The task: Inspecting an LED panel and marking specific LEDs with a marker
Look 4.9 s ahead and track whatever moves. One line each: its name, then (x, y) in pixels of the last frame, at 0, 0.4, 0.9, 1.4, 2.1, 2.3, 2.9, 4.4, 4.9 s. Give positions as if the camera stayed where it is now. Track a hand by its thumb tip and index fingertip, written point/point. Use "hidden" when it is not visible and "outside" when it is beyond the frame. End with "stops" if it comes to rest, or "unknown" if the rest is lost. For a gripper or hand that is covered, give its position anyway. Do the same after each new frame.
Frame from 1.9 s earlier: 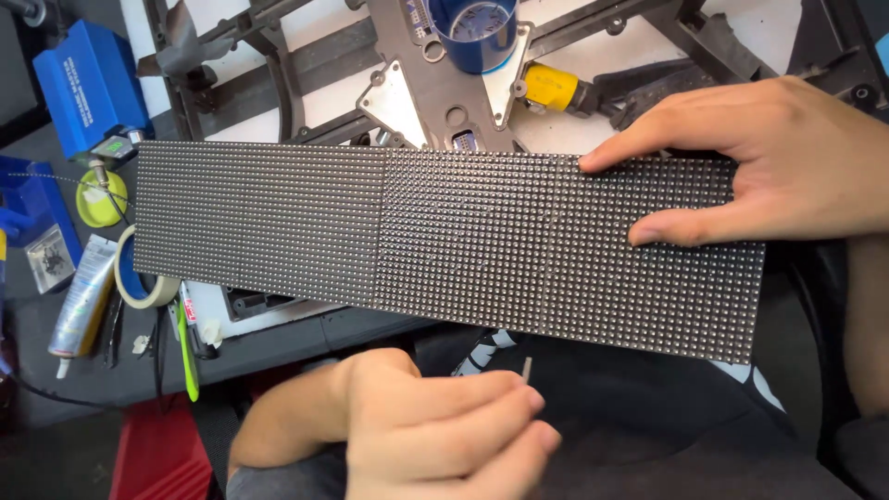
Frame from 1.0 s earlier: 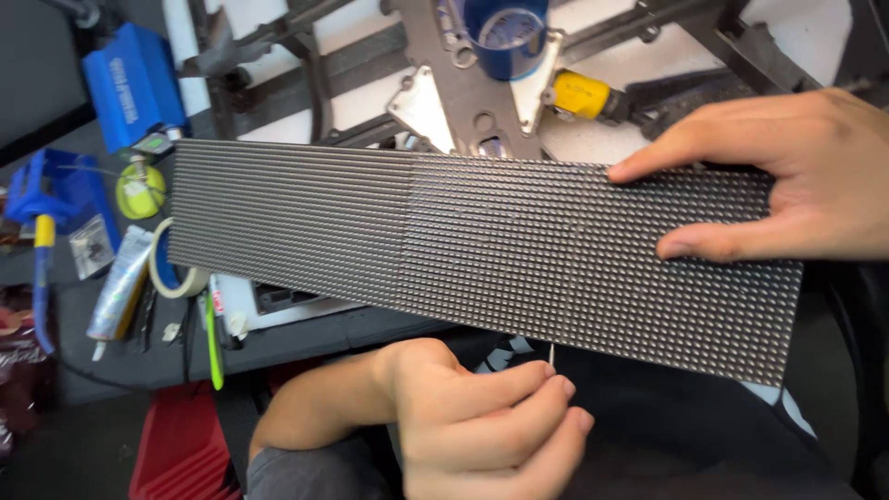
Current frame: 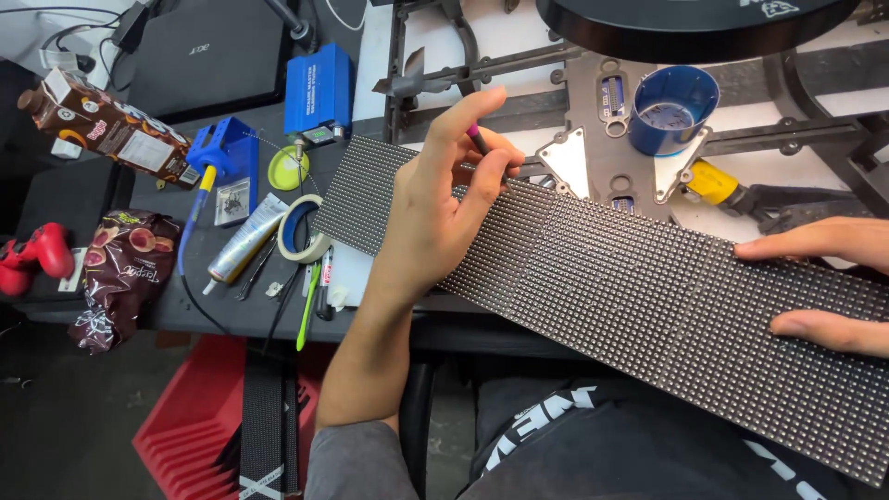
long black LED panel: (600, 285) (602, 279) (605, 277) (606, 275) (607, 274) (608, 274) (607, 275) (608, 278) (615, 274)
small black screwdriver with magenta cap: (483, 147) (455, 155) (450, 161) (464, 167) (458, 182) (455, 184) (460, 179) (456, 183) (421, 223)
left hand: (501, 156)/(499, 99) (468, 158)/(473, 106) (467, 167)/(471, 121) (498, 191)/(485, 124) (491, 199)/(473, 142) (472, 187)/(467, 122) (476, 198)/(475, 121) (487, 207)/(460, 131) (447, 249)/(418, 165)

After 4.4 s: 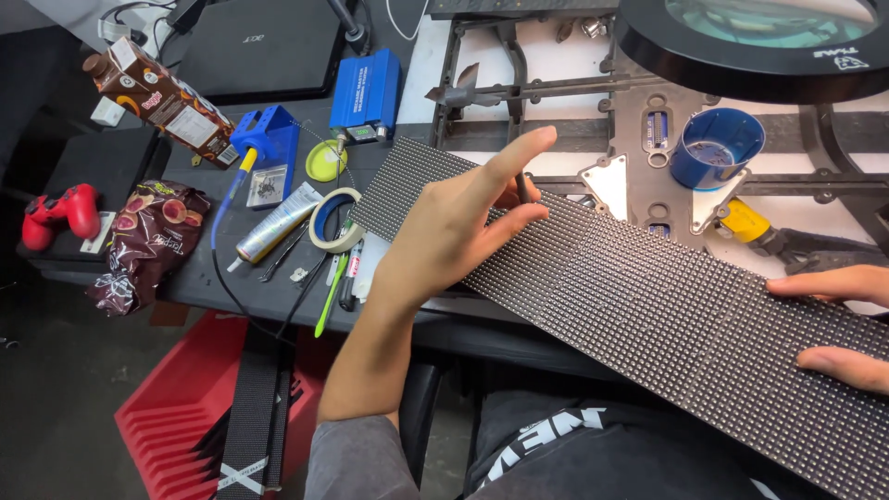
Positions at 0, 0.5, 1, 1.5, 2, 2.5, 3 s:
small black screwdriver with magenta cap: (522, 187) (486, 220) (493, 224) (486, 223) (485, 228) (501, 238) hidden
left hand: (543, 215)/(541, 139) (504, 248)/(496, 166) (510, 254)/(508, 175) (512, 249)/(509, 190) (523, 256)/(508, 184) (516, 262)/(522, 191) (490, 254)/(527, 207)

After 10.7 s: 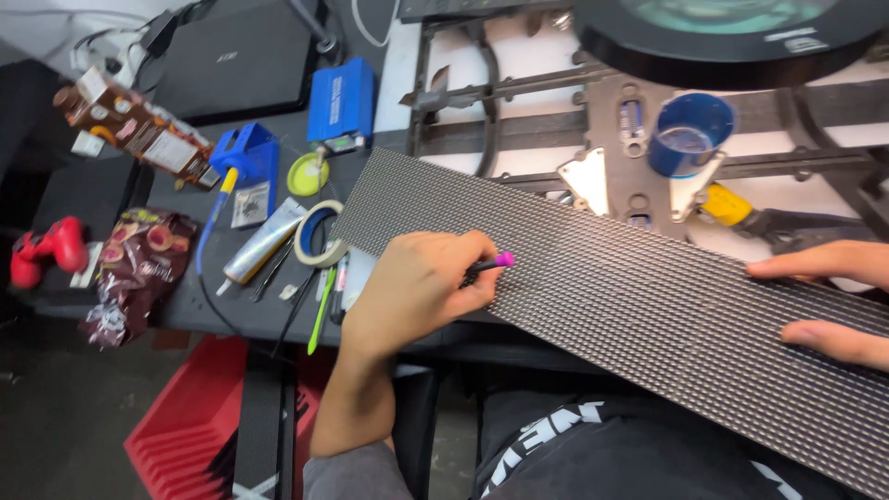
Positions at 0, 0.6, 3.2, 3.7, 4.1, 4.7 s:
long black LED panel: (614, 293) (615, 307) (593, 277) (604, 287) (607, 292) (604, 299)
small black screwdriver with magenta cap: (481, 265) (657, 172) (482, 209) (498, 233) (502, 236) (530, 216)
left hand: (490, 273)/(487, 265) (635, 201)/(641, 161) (502, 222)/(492, 217) (508, 245)/(502, 239) (498, 242)/(497, 241) (548, 219)/(552, 211)

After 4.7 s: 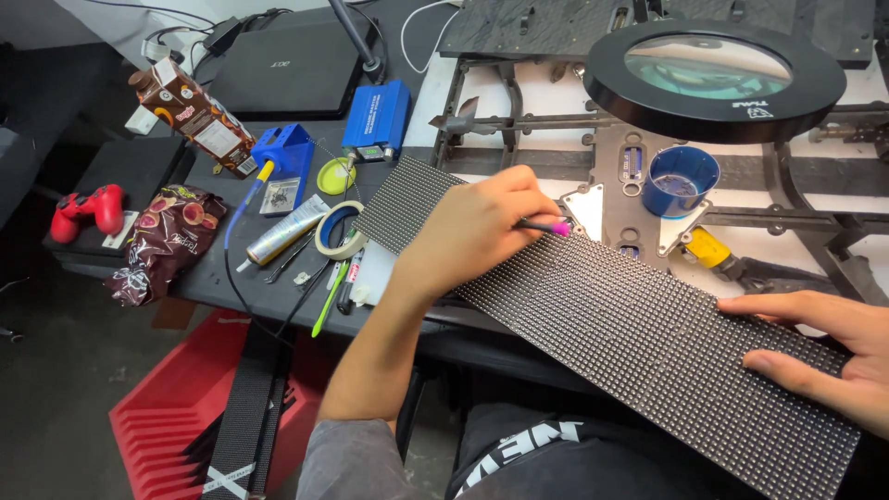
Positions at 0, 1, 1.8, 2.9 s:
small black screwdriver with magenta cap: (533, 225) (615, 191) (515, 254) (520, 248)
left hand: (548, 229)/(553, 223) (622, 192)/(633, 187) (511, 248)/(519, 247) (516, 250)/(522, 237)

